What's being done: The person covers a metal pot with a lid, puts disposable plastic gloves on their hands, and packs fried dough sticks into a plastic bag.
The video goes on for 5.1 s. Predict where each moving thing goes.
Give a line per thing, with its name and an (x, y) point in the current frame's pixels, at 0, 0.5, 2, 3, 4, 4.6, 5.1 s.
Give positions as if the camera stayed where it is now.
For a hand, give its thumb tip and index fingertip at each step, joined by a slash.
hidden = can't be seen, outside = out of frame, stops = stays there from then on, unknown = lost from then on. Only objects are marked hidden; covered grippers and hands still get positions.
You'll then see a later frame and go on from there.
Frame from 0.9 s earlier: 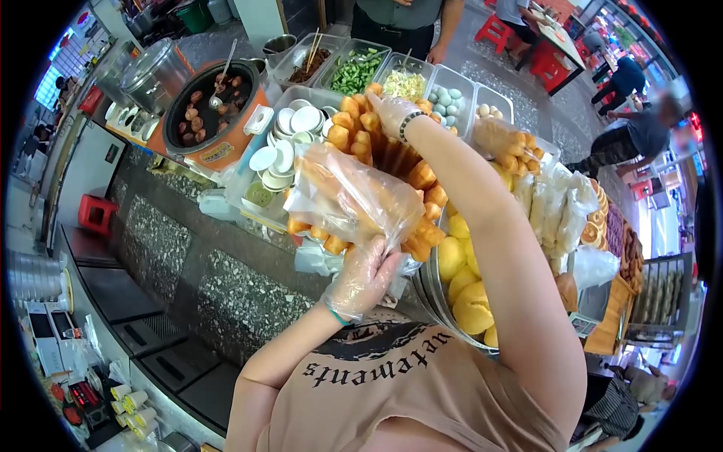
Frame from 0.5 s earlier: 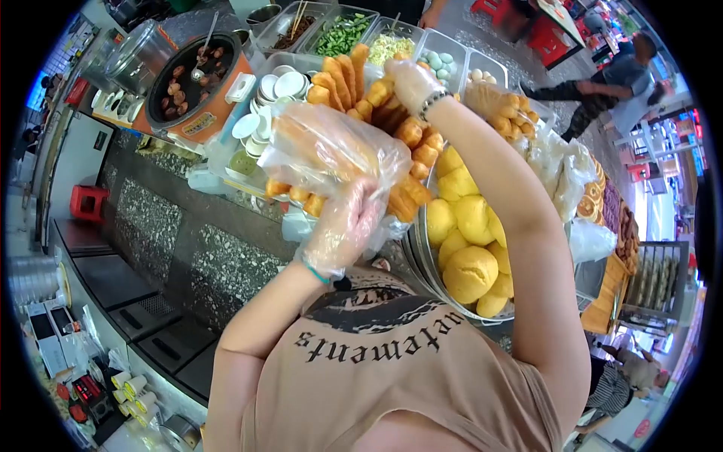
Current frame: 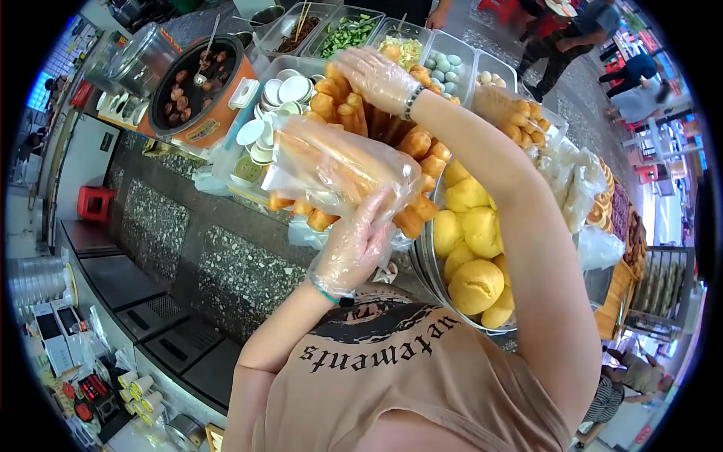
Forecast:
clear plastic bag of fried dough sticks: (342, 169) (339, 171) (335, 187) (378, 167) (344, 185) (320, 169) (311, 157)
long golden fried dough stick: (355, 115) (361, 121) (338, 178) hidden hidden hidden hidden
long golden fried dough stick: hidden hidden hidden hidden (414, 111) (381, 91) (502, 84)
left hand: (386, 229)/(382, 195) (371, 233)/(380, 202) (408, 248)/(411, 220) (390, 186)/(380, 159) (388, 244)/(382, 241) (367, 239)/(365, 218) (364, 185)/(371, 176)
right hand: (360, 84)/(338, 66) (357, 104)/(353, 85) (401, 207)/(401, 186) (452, 189)/(455, 172) (431, 95)/(431, 81) (372, 80)/(392, 46) (569, 77)/(568, 58)

